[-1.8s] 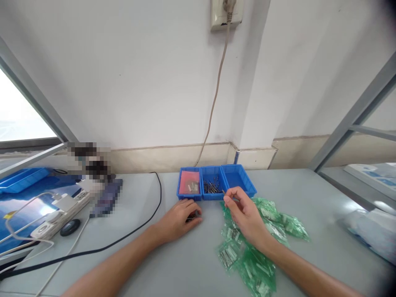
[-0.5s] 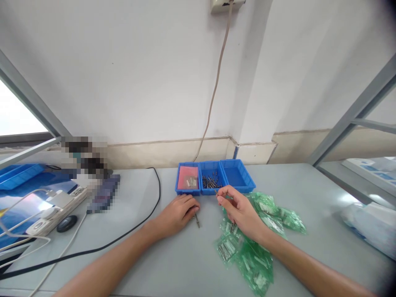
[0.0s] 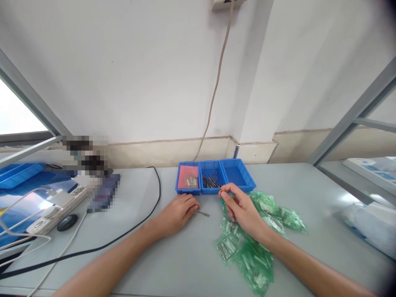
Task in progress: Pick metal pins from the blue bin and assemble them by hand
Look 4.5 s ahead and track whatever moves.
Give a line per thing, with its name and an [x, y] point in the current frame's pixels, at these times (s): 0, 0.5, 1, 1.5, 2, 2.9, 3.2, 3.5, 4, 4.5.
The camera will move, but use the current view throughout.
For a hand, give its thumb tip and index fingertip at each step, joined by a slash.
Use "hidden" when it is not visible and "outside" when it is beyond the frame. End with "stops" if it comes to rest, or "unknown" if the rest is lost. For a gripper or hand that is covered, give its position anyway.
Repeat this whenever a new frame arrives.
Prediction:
left hand: [197, 206]/[198, 211] [202, 217]/[196, 213] [199, 212]/[199, 212] [200, 213]/[200, 214] [199, 212]/[196, 214] [193, 213]/[195, 214] stops

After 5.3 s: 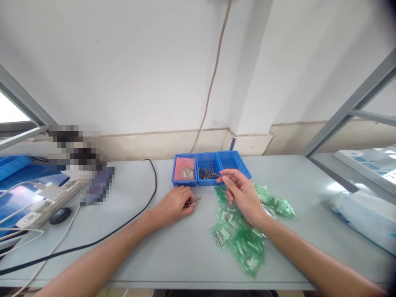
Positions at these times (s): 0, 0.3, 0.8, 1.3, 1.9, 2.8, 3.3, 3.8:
small metal pin: [197, 200] [199, 200] [199, 201] [218, 187] [217, 180] [214, 182] [218, 177] [212, 185]
right hand: [224, 175]/[222, 174] [211, 193]/[206, 195] [207, 204]/[200, 207] [219, 191]/[226, 196] [220, 181]/[215, 180] [216, 185]/[218, 185] [220, 178]/[217, 184] [215, 186]/[216, 187]

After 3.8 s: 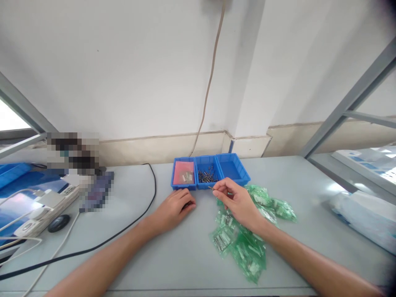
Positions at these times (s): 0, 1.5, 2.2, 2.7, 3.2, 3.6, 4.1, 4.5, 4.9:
small metal pin: [211, 189] [215, 181] [216, 181] [223, 180] [221, 183] [217, 189] [215, 186] [219, 178] [217, 186]
right hand: [214, 190]/[215, 191] [218, 185]/[218, 189] [218, 184]/[218, 188] [224, 181]/[224, 185] [224, 185]/[224, 187] [220, 190]/[219, 193] [218, 185]/[217, 190] [221, 180]/[220, 186] [219, 187]/[220, 189]

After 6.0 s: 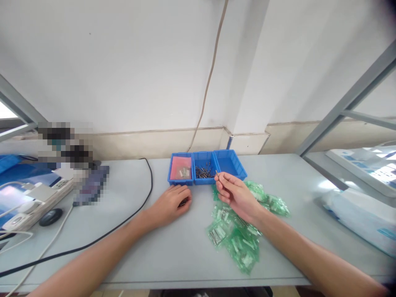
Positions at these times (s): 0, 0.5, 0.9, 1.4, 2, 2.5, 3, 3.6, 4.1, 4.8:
small metal pin: [217, 174] [211, 182] hidden hidden hidden hidden hidden hidden hidden hidden
small metal pin: hidden hidden hidden hidden hidden [193, 201] [195, 202] [199, 203] [208, 183] [209, 184]
left hand: [189, 201]/[187, 204] [191, 201]/[189, 204] [191, 201]/[189, 204] [191, 202]/[190, 202] [191, 210]/[187, 198] [189, 202]/[186, 201] [190, 203]/[190, 202] [192, 202]/[192, 203] [192, 203]/[196, 203] [193, 207]/[191, 207]
right hand: [218, 176]/[217, 181] [214, 184]/[212, 184] [219, 175]/[215, 172] [208, 195]/[202, 199] [206, 200]/[204, 206] [204, 211]/[198, 214] [203, 207]/[201, 208] [206, 203]/[208, 207] [216, 182]/[209, 187] [213, 181]/[209, 187]

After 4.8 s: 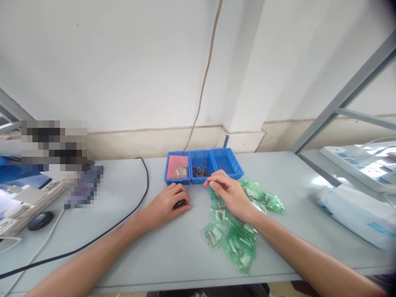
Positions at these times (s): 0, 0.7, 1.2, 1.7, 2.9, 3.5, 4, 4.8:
small metal pin: [205, 183] [207, 183] [204, 183] [209, 176] [207, 180] [214, 173] [209, 176] [206, 189]
right hand: [210, 180]/[205, 186] [208, 185]/[210, 186] [207, 185]/[210, 187] [212, 181]/[211, 184] [210, 182]/[208, 185] [215, 179]/[215, 180] [212, 179]/[212, 181] [211, 188]/[208, 192]

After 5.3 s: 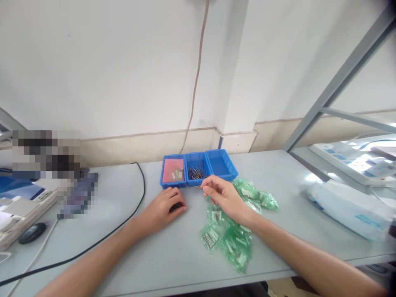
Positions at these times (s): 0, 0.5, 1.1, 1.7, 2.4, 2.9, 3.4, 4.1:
small metal pin: hidden hidden hidden hidden [186, 201] [187, 201] [188, 203] [194, 209]
right hand: [203, 186]/[203, 190] [205, 182]/[204, 186] [206, 187]/[201, 189] [205, 187]/[197, 178] [195, 212]/[190, 214] [195, 209]/[188, 209] [195, 209]/[191, 210] [197, 207]/[194, 210]

